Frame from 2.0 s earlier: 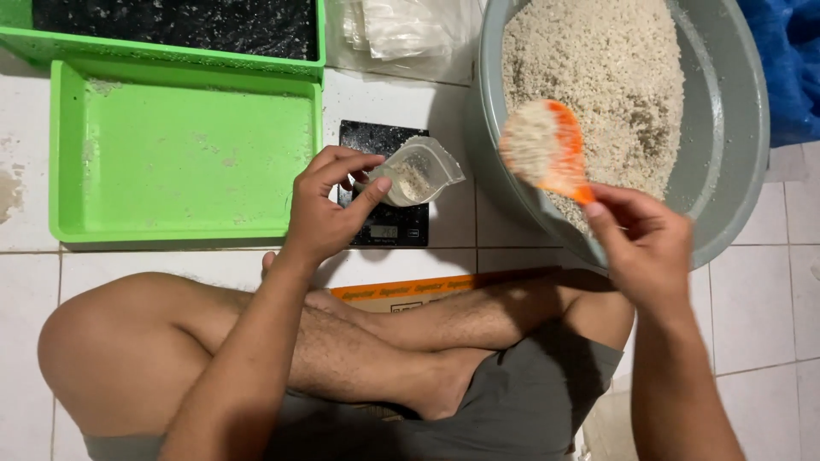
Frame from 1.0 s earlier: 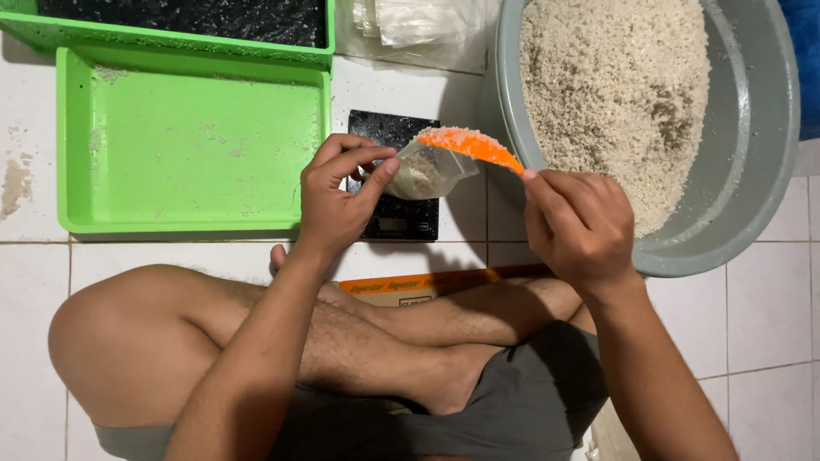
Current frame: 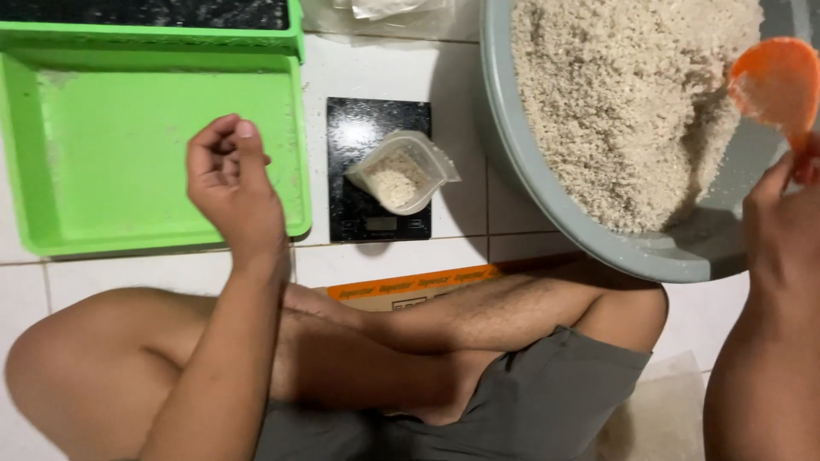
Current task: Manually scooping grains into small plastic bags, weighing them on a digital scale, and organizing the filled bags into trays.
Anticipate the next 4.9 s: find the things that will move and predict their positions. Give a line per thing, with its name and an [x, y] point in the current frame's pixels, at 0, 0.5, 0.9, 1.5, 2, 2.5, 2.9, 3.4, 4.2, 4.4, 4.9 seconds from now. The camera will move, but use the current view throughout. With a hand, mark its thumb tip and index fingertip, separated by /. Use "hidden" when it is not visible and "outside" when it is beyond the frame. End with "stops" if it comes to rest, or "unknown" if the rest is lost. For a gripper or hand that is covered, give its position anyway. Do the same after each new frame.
orange plastic scoop: [784, 100] [725, 103] [769, 106] [532, 117] [476, 136] [643, 76] [724, 65] [723, 85] [523, 124] [479, 127] [460, 145]
left hand: [249, 130]/[240, 120] [244, 137]/[229, 132] [316, 146]/[306, 132] [355, 173]/[351, 152] [357, 162]/[354, 151] [361, 165]/[360, 154] [359, 166]/[356, 150] [358, 163]/[353, 147] [361, 161]/[355, 149] stops
right hand: [791, 156]/[797, 144] [744, 145]/[749, 133] [795, 168]/[797, 148] [572, 195]/[571, 168] [514, 186]/[510, 169] [669, 152]/[677, 129] [743, 121]/[742, 105] [745, 134]/[745, 122] [559, 195]/[565, 167] [514, 192]/[517, 164] [507, 192]/[495, 181]

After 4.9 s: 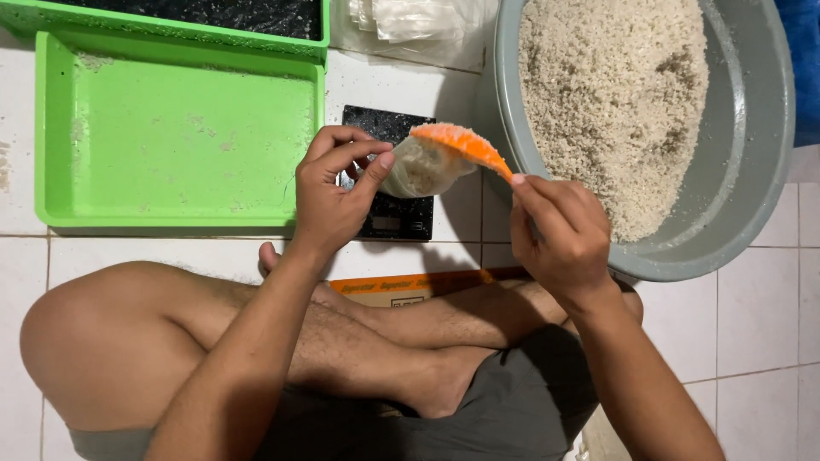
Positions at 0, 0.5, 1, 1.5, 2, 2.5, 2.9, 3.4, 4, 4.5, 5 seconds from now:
orange plastic scoop: [474, 149] [673, 120] [655, 161] [655, 161] [655, 161] [655, 161] [655, 161] [655, 161] [659, 157] [686, 127] [663, 158]
small clear plastic bag of grains: [423, 166] [430, 163] [438, 160] [432, 140] [425, 138] [427, 139] [429, 167] [429, 157] stops
left hand: [392, 152]/[390, 144] [392, 160]/[392, 150] [395, 166]/[393, 155] [395, 159]/[396, 151] [395, 163]/[397, 153] [396, 170]/[399, 148] [354, 175]/[366, 144] [370, 199]/[372, 137] [361, 182]/[358, 140] [353, 179]/[349, 146] [358, 183]/[347, 151]
right hand: [520, 187]/[511, 176] [680, 185]/[697, 162] [542, 200]/[550, 178] [476, 169]/[476, 158] [476, 185]/[469, 164] [464, 187]/[466, 162] [460, 226]/[466, 214] [448, 220]/[463, 175] [664, 208]/[678, 201] [715, 159]/[714, 155] [684, 184]/[684, 175]

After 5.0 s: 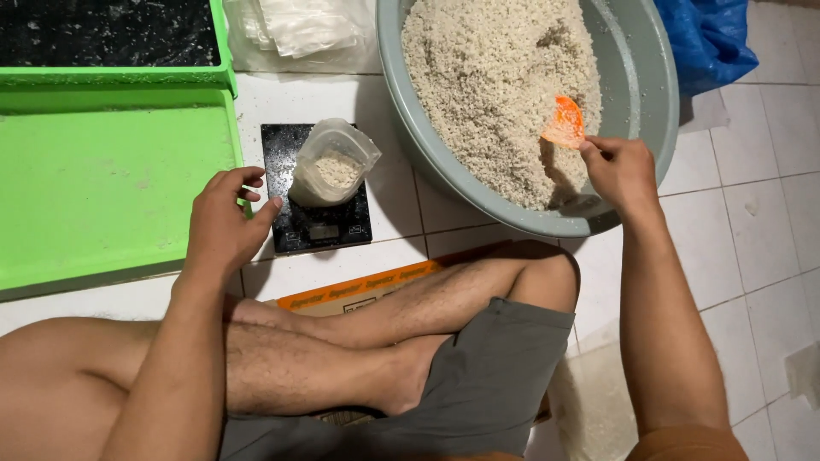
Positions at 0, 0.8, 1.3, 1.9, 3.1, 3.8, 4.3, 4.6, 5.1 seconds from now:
orange plastic scoop: [568, 128] [583, 135] [575, 133] [438, 125] [402, 131] [408, 127] [403, 130] [425, 118] [527, 132]
left hand: [275, 205]/[259, 176] [272, 203]/[262, 173] [273, 202]/[263, 168] [274, 203]/[264, 172] [277, 203]/[265, 169] [275, 203]/[265, 168] [276, 204]/[266, 169] [276, 203]/[266, 170] [288, 186]/[282, 161]
right hand: [588, 148]/[588, 140] [609, 162]/[612, 151] [604, 160]/[610, 152] [480, 163]/[480, 129] [440, 159]/[433, 130] [446, 156]/[443, 126] [444, 157]/[439, 128] [461, 156]/[463, 126] [556, 157]/[576, 138]

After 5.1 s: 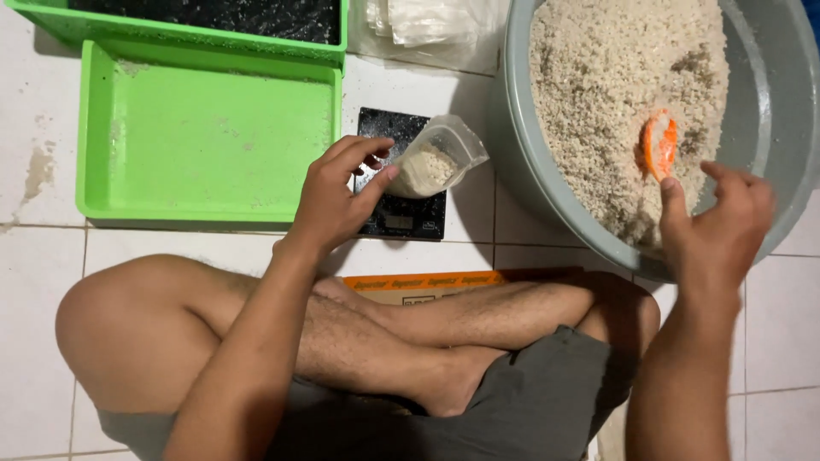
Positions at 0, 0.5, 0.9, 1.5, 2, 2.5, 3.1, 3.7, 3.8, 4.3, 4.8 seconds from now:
small clear plastic bag of grains: [433, 160] [424, 164] [427, 176] [426, 172] [425, 175] stops
left hand: [394, 171]/[393, 146] [430, 217]/[422, 109] [429, 182]/[417, 103] [403, 161]/[397, 108] [398, 162]/[392, 111] [395, 163]/[389, 114] [408, 171]/[404, 125] [393, 169]/[397, 127] [407, 185]/[401, 125] [412, 166]/[405, 140] [412, 176]/[405, 143]
right hand: [675, 188]/[705, 171] [432, 193]/[465, 119] [448, 175]/[465, 128] [446, 173]/[465, 147] [447, 172]/[454, 171] [449, 171]/[454, 171] [439, 183]/[450, 172] [443, 176]/[449, 170] [441, 176]/[448, 170] [440, 178]/[447, 171] [435, 181]/[442, 173]

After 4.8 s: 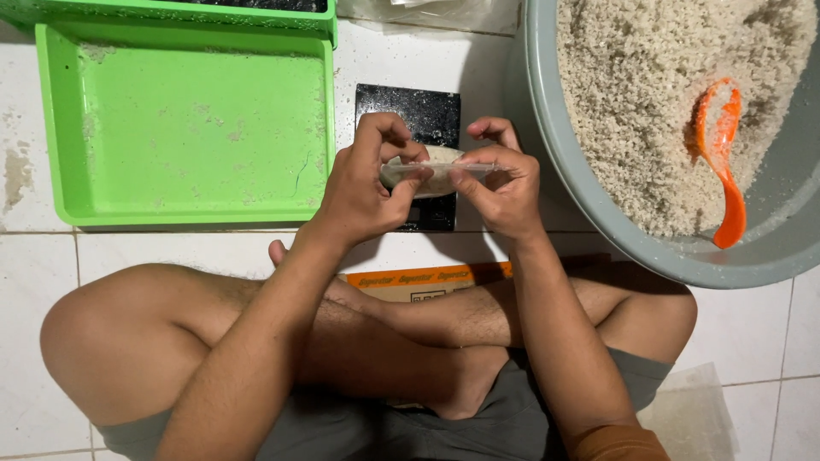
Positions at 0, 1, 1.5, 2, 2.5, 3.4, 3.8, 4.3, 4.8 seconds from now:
left hand: [415, 170]/[405, 133] [425, 173]/[416, 126] [421, 171]/[411, 113] [420, 171]/[410, 108] [418, 171]/[408, 109] [426, 177]/[415, 115] [422, 171]/[413, 135] [417, 172]/[407, 131] [401, 172]/[397, 129]
right hand: [443, 175]/[451, 165] [445, 181]/[455, 169] [462, 174]/[470, 162] [471, 181]/[482, 165] [472, 179]/[485, 167] [446, 176]/[461, 168] [453, 188]/[460, 177] [440, 190]/[458, 171] [468, 181]/[482, 172]

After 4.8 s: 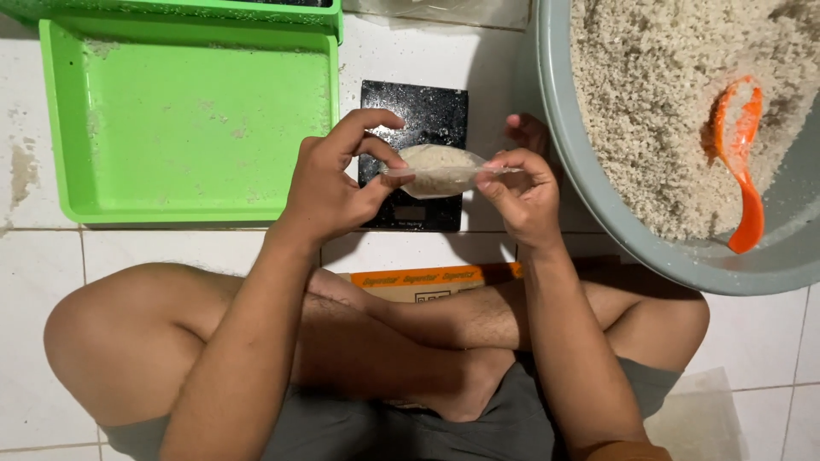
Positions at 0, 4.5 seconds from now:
small clear plastic bag of grains: [438, 170] outside
left hand: [406, 170]/[402, 126] [386, 117]/[396, 88]
right hand: [475, 178]/[490, 170] [446, 272]/[432, 268]

